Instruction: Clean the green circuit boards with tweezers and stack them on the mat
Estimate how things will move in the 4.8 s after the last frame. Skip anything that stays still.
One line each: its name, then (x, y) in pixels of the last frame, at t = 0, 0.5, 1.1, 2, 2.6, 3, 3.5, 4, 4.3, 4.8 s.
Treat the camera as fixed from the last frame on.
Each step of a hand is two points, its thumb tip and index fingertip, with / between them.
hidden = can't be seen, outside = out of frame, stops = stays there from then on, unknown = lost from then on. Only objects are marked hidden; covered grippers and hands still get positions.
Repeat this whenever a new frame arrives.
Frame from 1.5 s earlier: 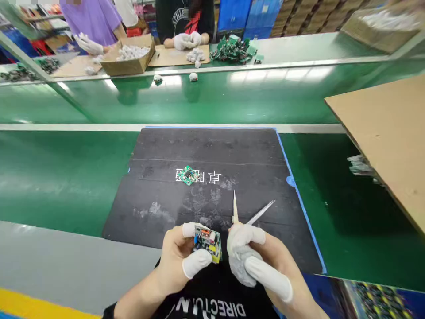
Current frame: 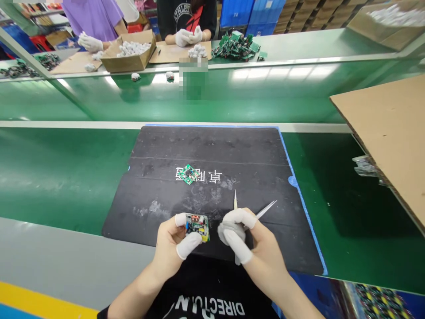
green circuit board with red USB port and yellow component: (197, 228) (189, 212) (191, 214) (203, 233) (211, 245) (213, 255) (216, 252) (212, 248) stops
grey lump of cleaning putty: (230, 232) (223, 222) (227, 222) (236, 246) (241, 260) (241, 263) (248, 268) (247, 269) (242, 265) (242, 264)
left hand: (202, 233)/(202, 226) (193, 213)/(193, 210) (195, 217)/(195, 210) (208, 242)/(209, 232) (217, 256)/(216, 246) (221, 262)/(221, 251) (223, 264)/(220, 254) (212, 255)/(215, 254) (219, 261)/(222, 255) (208, 252)/(214, 251)
right hand: (223, 226)/(224, 232) (230, 229)/(222, 217) (238, 226)/(226, 213) (231, 245)/(224, 235) (237, 270)/(239, 249) (230, 261)/(230, 248) (237, 268)/(239, 256) (244, 266)/(237, 252) (239, 266)/(235, 253) (232, 262)/(231, 255)

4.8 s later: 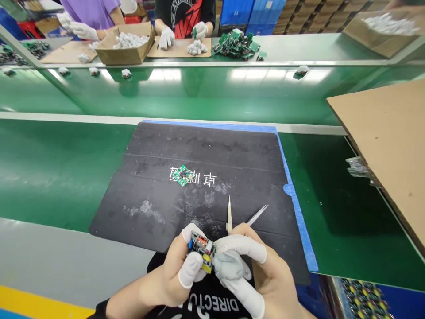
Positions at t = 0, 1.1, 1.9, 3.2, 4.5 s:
green circuit board with red USB port and yellow component: (202, 250) (187, 236) (201, 250) (204, 242) (148, 205)
grey lump of cleaning putty: (230, 265) (254, 264) (229, 257) (248, 259) (213, 215)
left hand: (197, 253)/(204, 252) (187, 240)/(193, 238) (204, 255)/(206, 253) (200, 241)/(208, 240) (149, 203)/(146, 199)
right hand: (221, 263)/(220, 257) (238, 253)/(238, 249) (224, 252)/(218, 251) (237, 259)/(234, 254) (270, 218)/(246, 201)

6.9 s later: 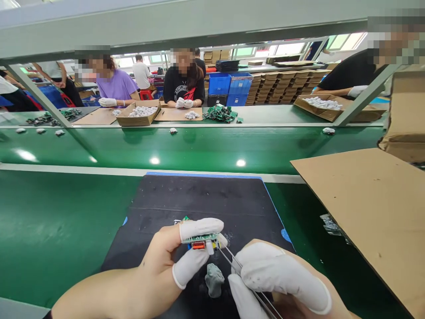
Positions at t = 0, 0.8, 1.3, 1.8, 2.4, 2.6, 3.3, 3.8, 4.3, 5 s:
metal tweezers: (256, 291) (257, 297) (250, 299) (252, 302) (255, 296) (256, 298) (258, 293) (258, 293) (258, 292) (265, 291)
left hand: (205, 246)/(219, 226) (210, 253)/(226, 223) (214, 250)/(225, 220) (215, 247)/(226, 223) (214, 250)/(227, 222) (213, 251)/(227, 224) (211, 247)/(227, 230) (212, 248)/(229, 232) (208, 247)/(220, 232) (212, 241)/(211, 260)
right hand: (237, 269)/(241, 291) (235, 265)/(242, 294) (230, 270)/(227, 298) (234, 272)/(230, 301) (224, 267)/(235, 306) (222, 268)/(236, 305) (237, 267)/(249, 291) (236, 263)/(246, 292) (235, 265)/(245, 299) (241, 265)/(253, 287)

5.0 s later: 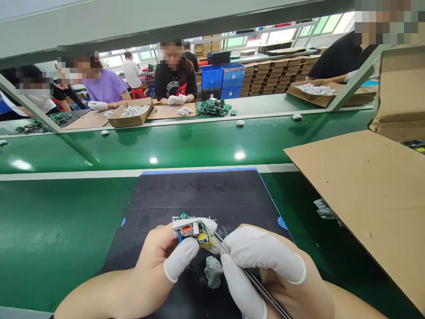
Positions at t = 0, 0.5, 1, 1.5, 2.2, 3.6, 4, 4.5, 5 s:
green circuit board with red USB port and yellow component: (194, 232) (195, 235) (195, 239) (195, 241) (194, 239) (193, 236) (194, 239) (195, 244) (196, 246)
metal tweezers: (252, 278) (253, 280) (260, 280) (257, 280) (253, 281) (305, 243) (308, 255) (308, 248) (306, 251)
left hand: (202, 235)/(204, 253) (202, 234)/(213, 224) (199, 240)/(212, 226) (201, 240)/(215, 225) (197, 242)/(215, 230) (194, 236)/(210, 228) (195, 238)/(212, 234) (196, 242)/(215, 235) (199, 248)/(214, 237)
right hand: (232, 256)/(239, 275) (233, 261)/(238, 280) (234, 258)/(242, 272) (238, 262)/(245, 276) (226, 258)/(237, 280) (230, 247)/(233, 254) (240, 251)/(243, 251) (234, 254)/(239, 255) (228, 256)/(234, 256)

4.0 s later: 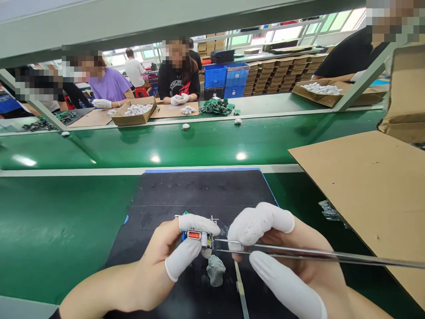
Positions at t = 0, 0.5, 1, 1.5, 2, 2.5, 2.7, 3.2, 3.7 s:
green circuit board with red USB port and yellow component: (198, 237) (199, 242) (200, 245) (202, 250) (202, 251) (201, 249) (201, 247) (202, 250) (201, 246)
metal tweezers: (315, 255) (315, 248) (313, 252) (277, 231) (272, 227) (300, 243) (296, 241) (288, 237) (287, 236)
left hand: (199, 236)/(215, 233) (200, 241)/(220, 234) (203, 247)/(218, 236) (205, 249)/(223, 250) (208, 251)/(226, 254) (204, 248)/(222, 248) (204, 246)/(220, 246) (206, 249)/(223, 252) (207, 244)/(217, 254)
right hand: (245, 250)/(248, 250) (239, 252)/(243, 254) (233, 255)/(239, 255) (236, 248)/(237, 252) (238, 253)/(235, 250) (239, 253)/(242, 255) (235, 257)/(240, 260) (233, 263)/(239, 262) (238, 260)/(238, 258)

